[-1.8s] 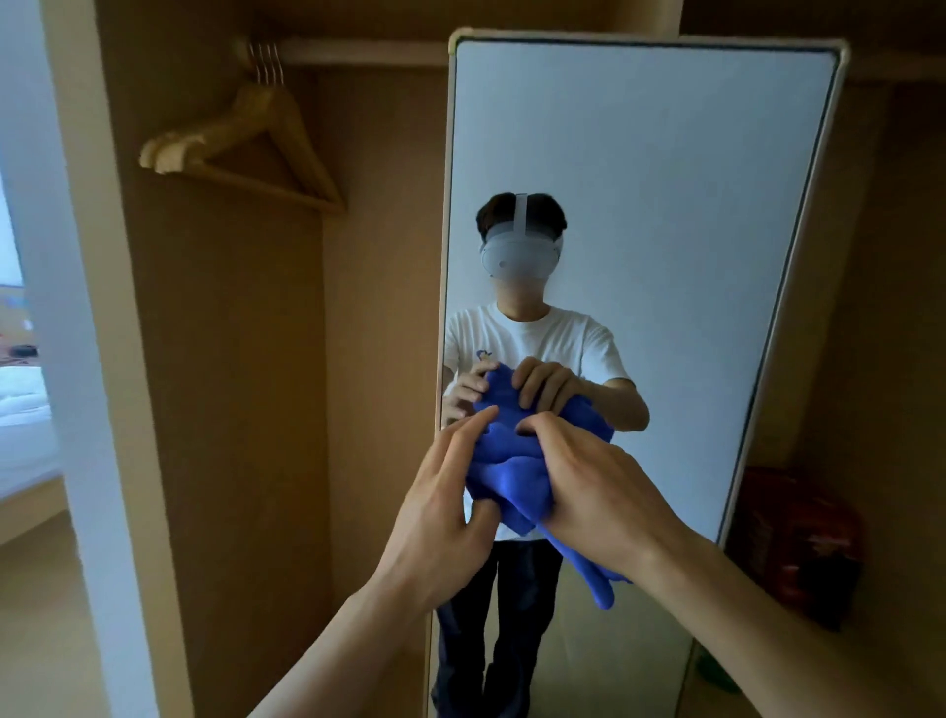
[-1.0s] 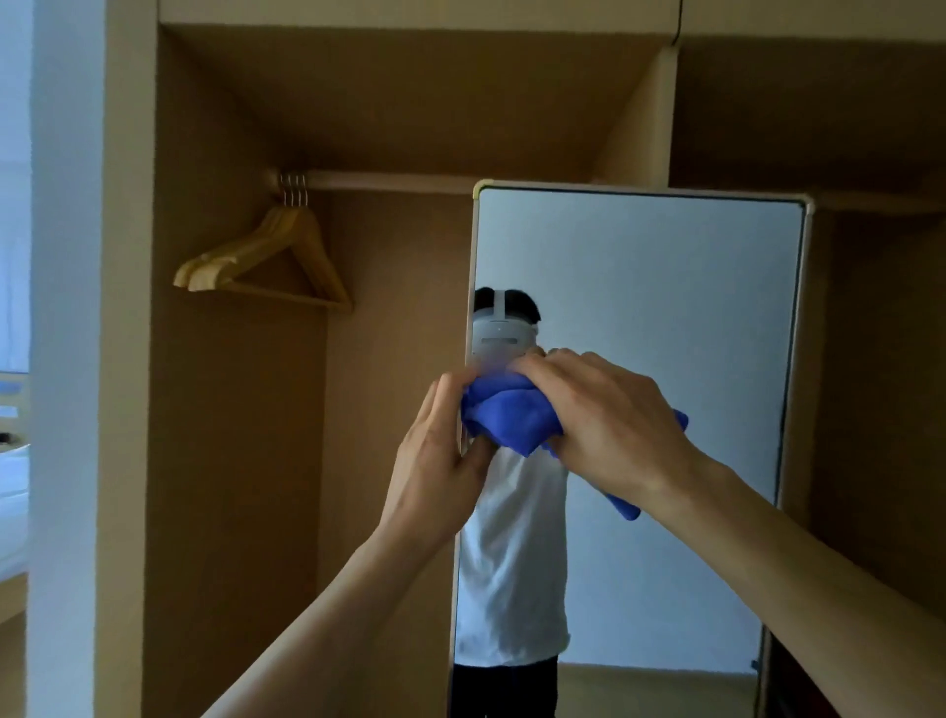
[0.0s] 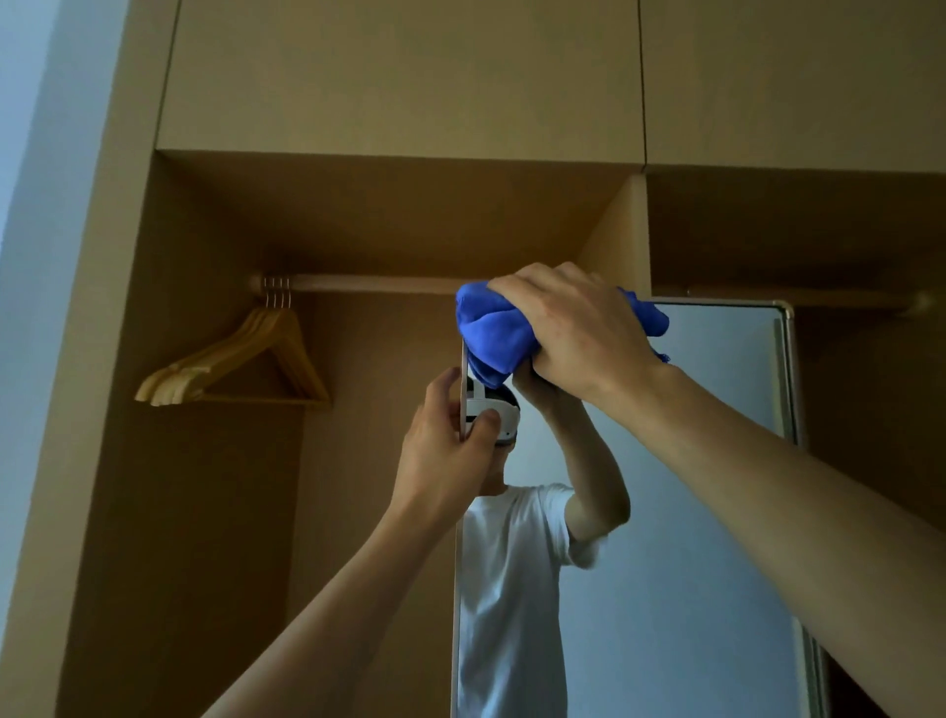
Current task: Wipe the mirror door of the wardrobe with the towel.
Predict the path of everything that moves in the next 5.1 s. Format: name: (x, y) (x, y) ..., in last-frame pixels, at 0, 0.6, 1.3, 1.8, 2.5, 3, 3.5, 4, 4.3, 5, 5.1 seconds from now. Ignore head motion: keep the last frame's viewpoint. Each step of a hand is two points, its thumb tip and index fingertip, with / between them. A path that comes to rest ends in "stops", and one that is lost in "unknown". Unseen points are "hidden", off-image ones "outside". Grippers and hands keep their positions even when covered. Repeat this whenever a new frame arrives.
blue towel: (514, 329) (520, 412) (528, 579) (540, 696) outside outside outside outside outside outside outside
framed full-length mirror door: (628, 526) (628, 591) (625, 685) (600, 647) outside outside outside outside outside outside (684, 713)
left hand: (492, 410)/(459, 361) (450, 458)/(463, 436) (431, 588)/(470, 595) (426, 692)/(468, 695) outside outside outside outside outside outside outside
right hand: (527, 331)/(499, 285) (524, 419)/(503, 383) (534, 593)/(496, 549) (525, 706)/(488, 654) outside outside outside outside outside outside outside

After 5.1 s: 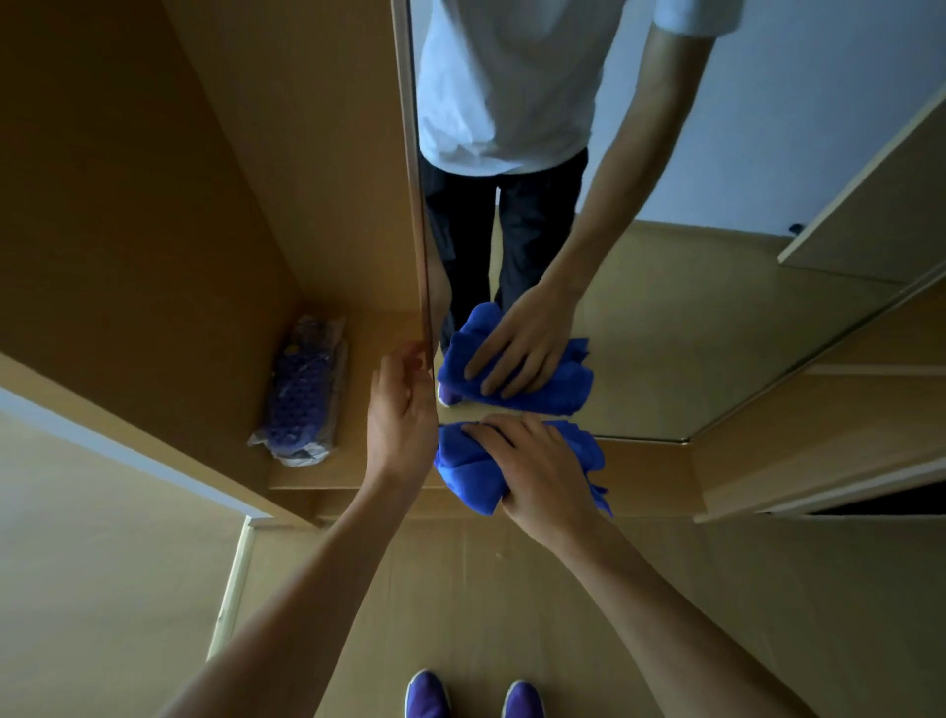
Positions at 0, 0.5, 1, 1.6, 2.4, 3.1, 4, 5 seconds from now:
blue towel: (510, 462) (631, 333) hidden hidden hidden hidden hidden hidden
left hand: (420, 374)/(430, 366) (483, 255)/(526, 236) unknown
right hand: (491, 474)/(471, 430) (598, 360)/(578, 246) unknown

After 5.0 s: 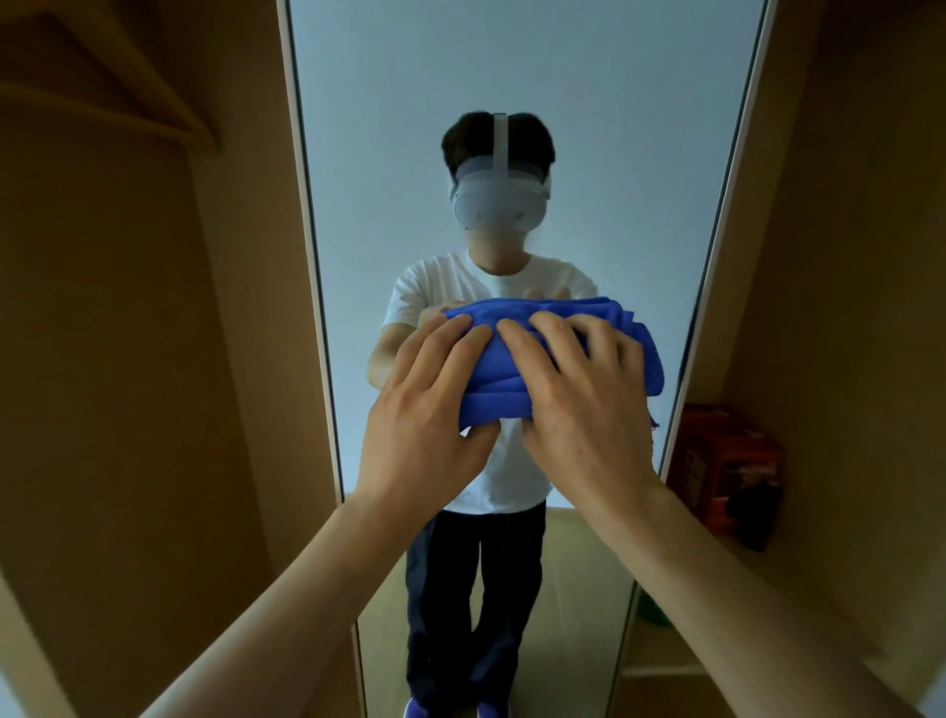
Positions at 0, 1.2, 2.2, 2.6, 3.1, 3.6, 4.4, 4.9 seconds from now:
blue towel: (525, 360) (507, 612) outside outside (557, 706) (599, 507) (694, 83) outside
left hand: (487, 406)/(478, 334) (484, 660)/(471, 593) outside outside outside/(530, 673) (562, 552)/(570, 473) (606, 143)/(631, 65) outside
right hand: (538, 381)/(520, 321) (510, 629)/(504, 579) outside outside outside/(546, 663) (628, 527)/(598, 455) (700, 129)/(707, 8) outside

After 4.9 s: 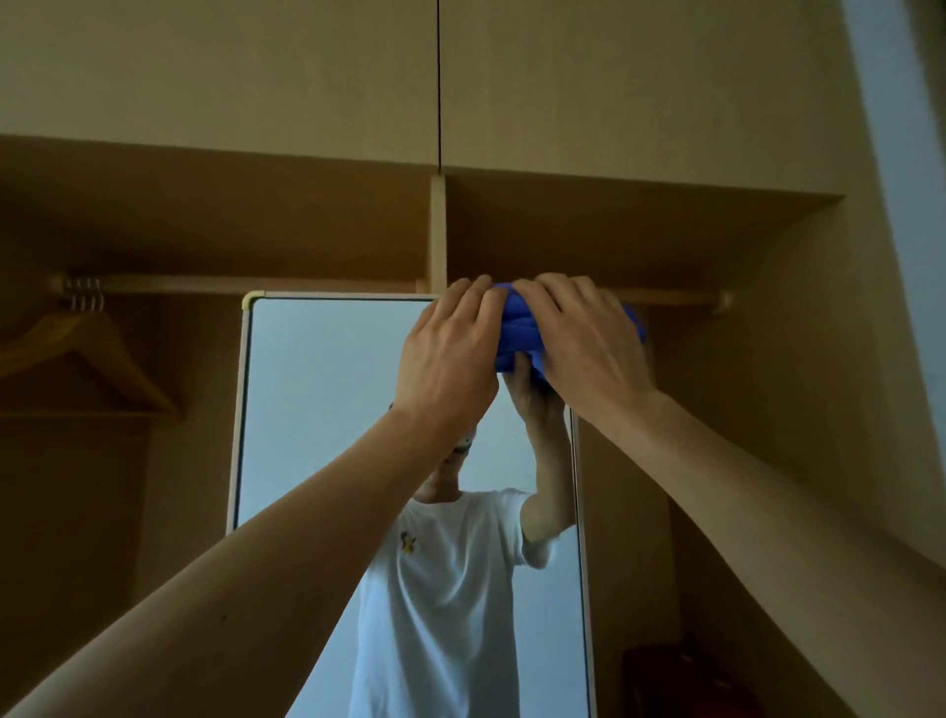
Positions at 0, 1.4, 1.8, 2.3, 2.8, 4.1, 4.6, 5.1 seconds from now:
blue towel: (529, 326) (536, 437) (536, 519) (542, 623) outside outside outside outside
left hand: (485, 351)/(495, 293) (505, 471)/(501, 423) (512, 559)/(500, 503) (513, 672)/(500, 607) outside outside outside outside
right hand: (537, 342)/(524, 289) (534, 463)/(524, 410) (533, 545)/(532, 485) (550, 651)/(537, 585) outside/(538, 704) outside outside outside

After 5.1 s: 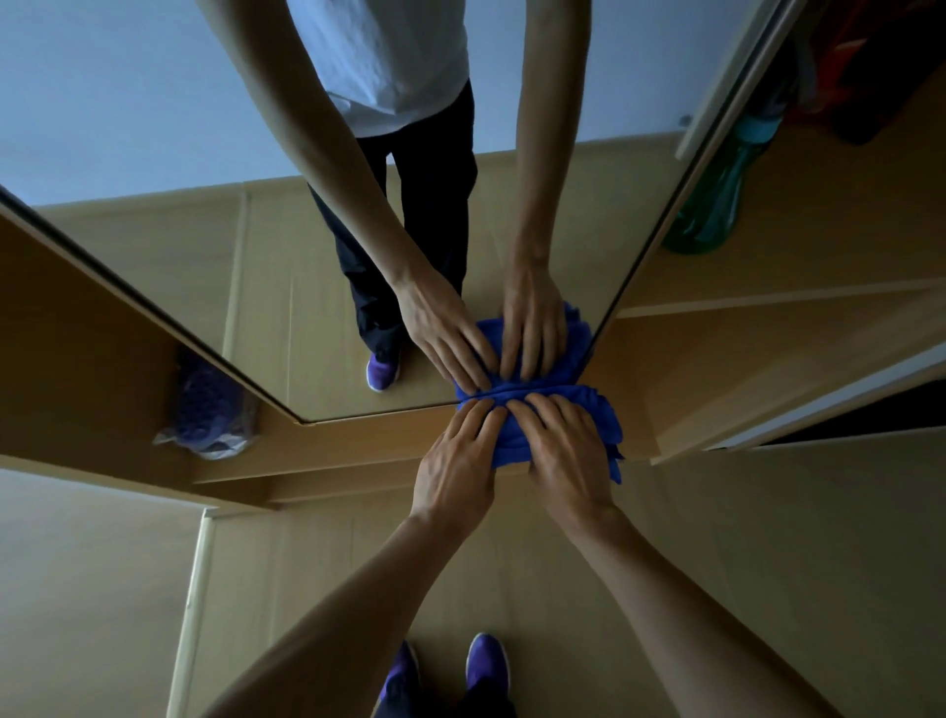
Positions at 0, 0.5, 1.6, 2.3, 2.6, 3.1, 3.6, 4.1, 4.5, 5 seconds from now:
blue towel: (529, 426) (512, 454) hidden hidden hidden hidden hidden hidden hidden hidden
left hand: (491, 452)/(501, 403) (488, 480)/(509, 413) unknown
right hand: (535, 444)/(522, 408) (527, 482)/(515, 430) unknown

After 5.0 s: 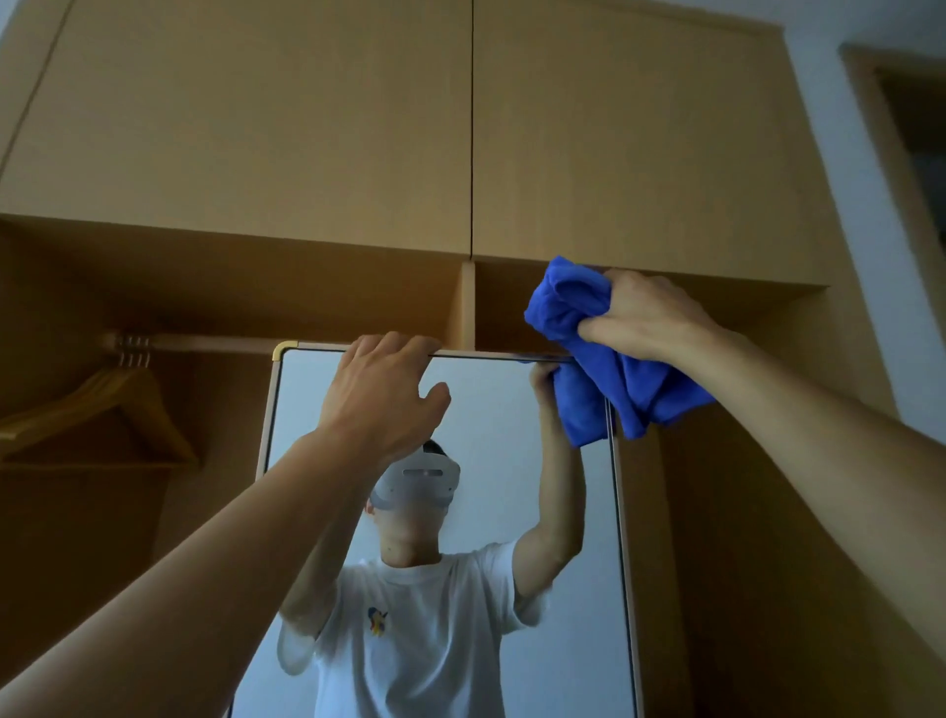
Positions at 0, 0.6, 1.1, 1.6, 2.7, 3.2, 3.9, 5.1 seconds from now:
blue towel: (603, 352) (497, 357) (574, 363) (446, 356) (455, 371) (442, 366) (329, 361) (228, 536)
framed full-length mirror door: (440, 536) (440, 540) (435, 535) (417, 535) (403, 542) (402, 540) (404, 536) (412, 637)
left hand: (444, 380)/(433, 337) (440, 384)/(431, 350) (424, 384)/(425, 335) (359, 358)/(355, 337) (330, 354)/(341, 334) (322, 354)/(341, 336) (311, 416)/(300, 375) (245, 626)/(240, 631)
right hand: (585, 326)/(599, 320) (467, 328)/(485, 322) (550, 334)/(574, 335) (414, 323)/(436, 321) (427, 337)/(441, 331) (416, 334)/(429, 329) (297, 331)/(316, 315) (249, 537)/(230, 510)

